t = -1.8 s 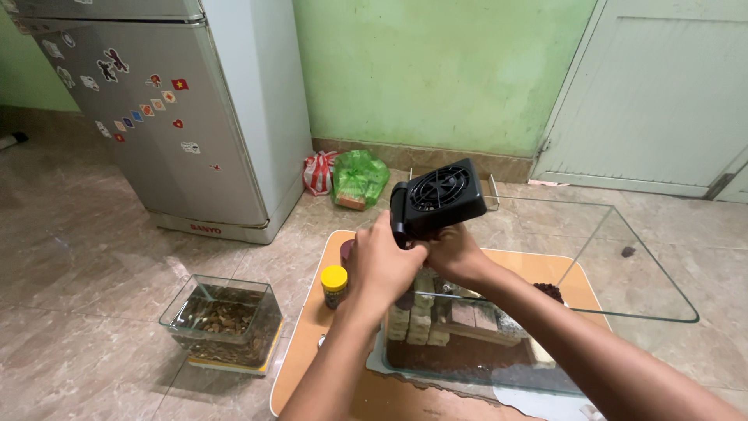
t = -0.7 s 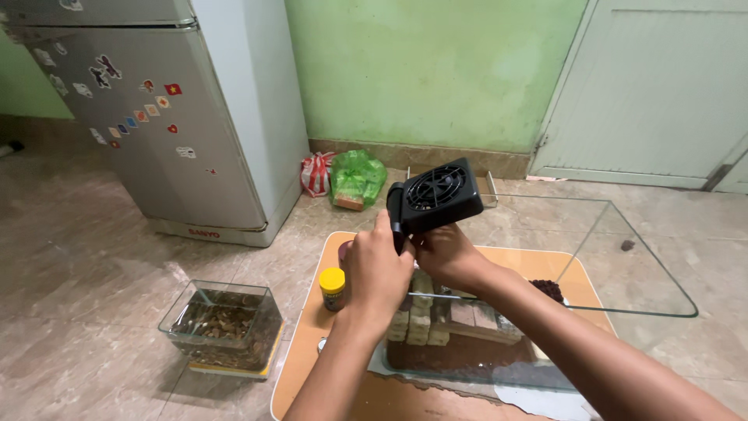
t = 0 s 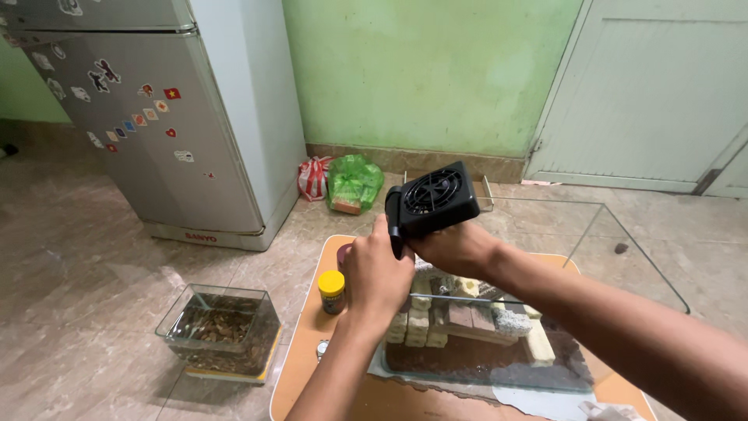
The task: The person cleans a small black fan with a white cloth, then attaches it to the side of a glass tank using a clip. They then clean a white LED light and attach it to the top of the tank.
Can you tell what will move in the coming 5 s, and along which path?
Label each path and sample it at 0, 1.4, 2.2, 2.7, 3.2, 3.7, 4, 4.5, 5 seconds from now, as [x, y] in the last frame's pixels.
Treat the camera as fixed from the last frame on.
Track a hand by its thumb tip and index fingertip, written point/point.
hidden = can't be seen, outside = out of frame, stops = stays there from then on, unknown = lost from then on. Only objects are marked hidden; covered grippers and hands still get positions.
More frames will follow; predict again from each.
small black clip-on fan: [432, 200] [435, 198] [436, 198] [432, 199] [436, 199] [437, 200] [438, 211] stops
left hand: [403, 247]/[390, 231] [401, 242]/[392, 233] [403, 245]/[391, 234] [402, 246]/[391, 237] [404, 249]/[390, 251] [403, 241]/[397, 255] [401, 239]/[398, 254] [403, 245]/[395, 253] [410, 251]/[392, 238]
right hand: [421, 231]/[413, 235] [431, 242]/[424, 244] [430, 209]/[424, 221] [444, 185]/[454, 212] [445, 182]/[453, 214] [455, 183]/[454, 206] [461, 198]/[456, 215] [461, 202]/[457, 222] [523, 217]/[514, 232]

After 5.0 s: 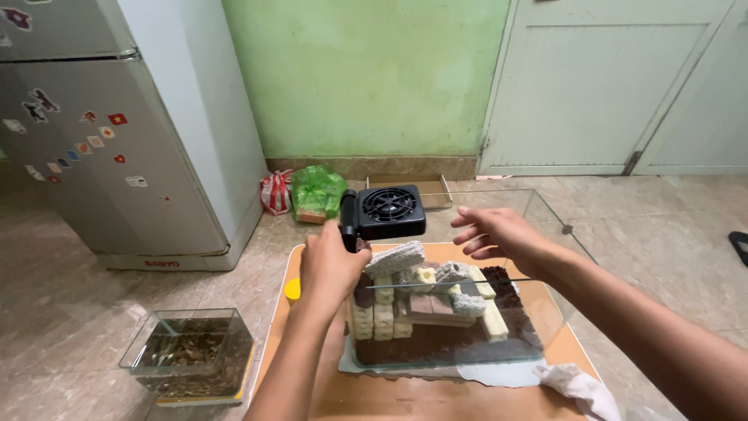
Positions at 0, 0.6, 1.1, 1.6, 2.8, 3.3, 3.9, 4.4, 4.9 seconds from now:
left hand: [360, 251]/[344, 240] [352, 256]/[341, 222] [355, 252]/[340, 222] [460, 276]/[447, 286] outside outside outside outside outside
right hand: [458, 208]/[455, 223] [457, 250]/[456, 244] [471, 252]/[459, 245] [482, 258]/[493, 268] outside outside outside outside [550, 391]/[595, 416]

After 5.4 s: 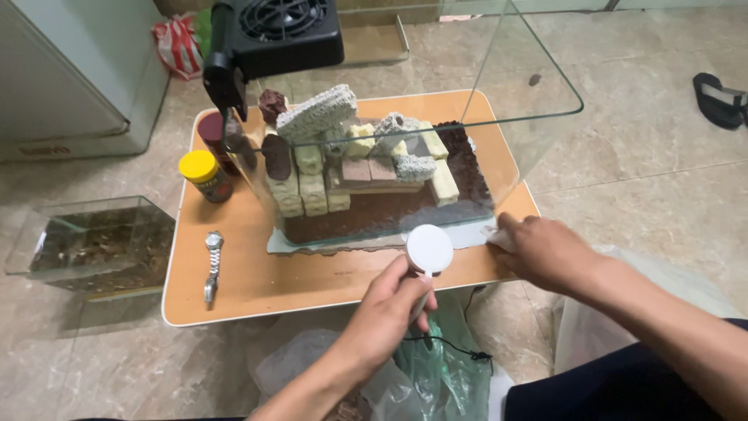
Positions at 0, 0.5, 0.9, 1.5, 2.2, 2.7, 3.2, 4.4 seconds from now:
white gooseneck LED light: [429, 263] [411, 252] [415, 244] [383, 237] [389, 251] [378, 224] [377, 242] [347, 252]
white cloth: [500, 239] [420, 229] [435, 201] [407, 211] [442, 216] [414, 236] [407, 252] [409, 295]
left hand: [429, 284]/[436, 283] [431, 276]/[438, 256] [409, 266]/[413, 273] [374, 245]/[375, 276] [380, 245]/[354, 282] [371, 228]/[406, 230] [390, 252]/[416, 278] [368, 267]/[369, 230]
right hand: [495, 252]/[508, 231] [429, 255]/[411, 233] [458, 215]/[436, 202] [458, 249]/[407, 213] [432, 228]/[453, 229] [397, 240]/[391, 249] [394, 283]/[417, 285] [418, 315]/[419, 300]

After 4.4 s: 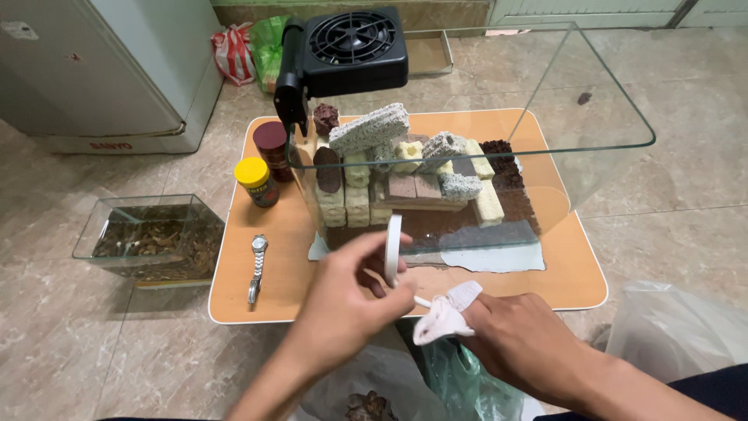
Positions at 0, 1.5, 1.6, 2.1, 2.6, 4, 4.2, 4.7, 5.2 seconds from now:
white gooseneck LED light: [394, 269] [386, 273] [388, 265] [391, 251] [401, 239] [260, 218] [320, 204] [410, 243] [380, 233]
white cloth: [446, 315] [443, 323] [428, 335] [439, 335] [442, 335] [445, 363] [455, 340] [460, 314] [536, 308]
left hand: [415, 286]/[417, 248] [410, 276]/[414, 289] [412, 269]/[414, 287] [424, 275]/[418, 299] [424, 275]/[415, 294] [343, 247]/[352, 259] [390, 279]/[398, 288] [458, 336]/[415, 354] [408, 331]/[377, 344]
right hand: [456, 336]/[458, 321] [447, 328]/[428, 335] [432, 334]/[410, 326] [432, 315]/[446, 354] [444, 320]/[438, 339] [447, 360]/[447, 384] [463, 345]/[441, 350] [461, 327]/[483, 339] [529, 304]/[513, 323]

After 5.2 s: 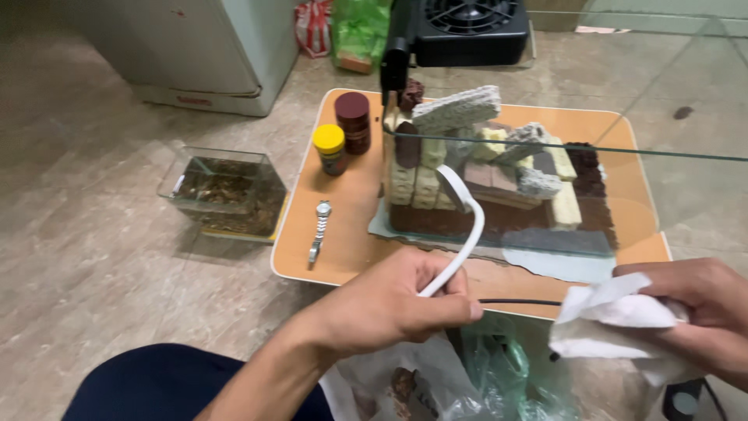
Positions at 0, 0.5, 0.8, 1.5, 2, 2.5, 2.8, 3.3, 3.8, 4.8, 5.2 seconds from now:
white gooseneck LED light: [475, 210] [482, 226] [445, 229] [395, 217] [507, 272] [546, 292] [517, 259] [473, 217] [515, 234] [494, 244] [474, 225]
white cloth: [614, 322] [560, 320] [516, 352] [498, 348] [529, 333] [525, 302] [562, 270] [581, 274] [589, 268] [443, 251] [477, 251]
left hand: [489, 312]/[455, 318] [524, 309]/[540, 278] [501, 297]/[522, 306] [446, 268]/[456, 295] [535, 381]/[519, 323] [510, 377]/[489, 377] [468, 348]/[474, 336] [445, 316]/[454, 273] [459, 337]/[461, 333] [427, 333]/[433, 311] [416, 316]/[426, 290]
right hand: [607, 316]/[582, 333] [566, 335]/[539, 349] [509, 355]/[488, 355] [508, 341]/[460, 354] [521, 316]/[493, 353] [557, 304]/[572, 342] [571, 284]/[594, 331] [606, 274]/[650, 308] [607, 269]/[631, 313] [452, 277]/[455, 267] [493, 265]/[491, 253]

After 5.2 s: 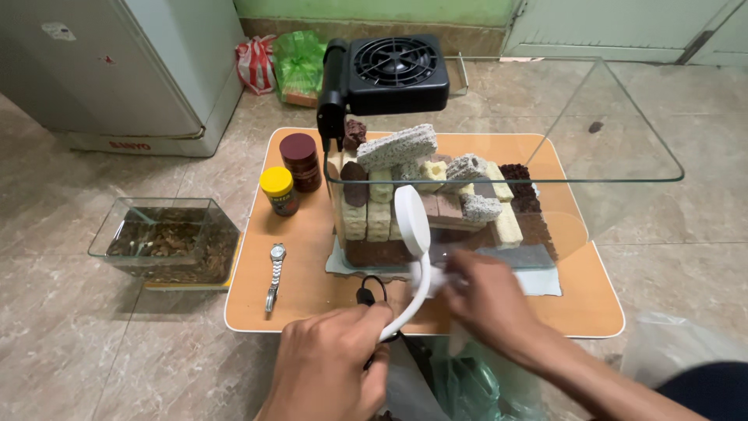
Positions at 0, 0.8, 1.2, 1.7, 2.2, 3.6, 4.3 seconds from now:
white gooseneck LED light: [423, 260] [388, 247] [459, 261] [528, 255] [625, 279] outside [685, 207]
white cloth: [432, 278] [325, 268] [386, 304] stops
left hand: [378, 358]/[384, 331] [357, 344]/[354, 323] [398, 355]/[414, 330] [493, 366]/[500, 310] [526, 370]/[538, 287] [557, 316]/[553, 346] [697, 216]/[678, 253]
right hand: [449, 290]/[445, 278] [341, 278]/[326, 289] [424, 302]/[423, 298] [510, 335]/[534, 349] [554, 304]/[551, 301] [710, 246]/[701, 209] [636, 262]/[621, 265]

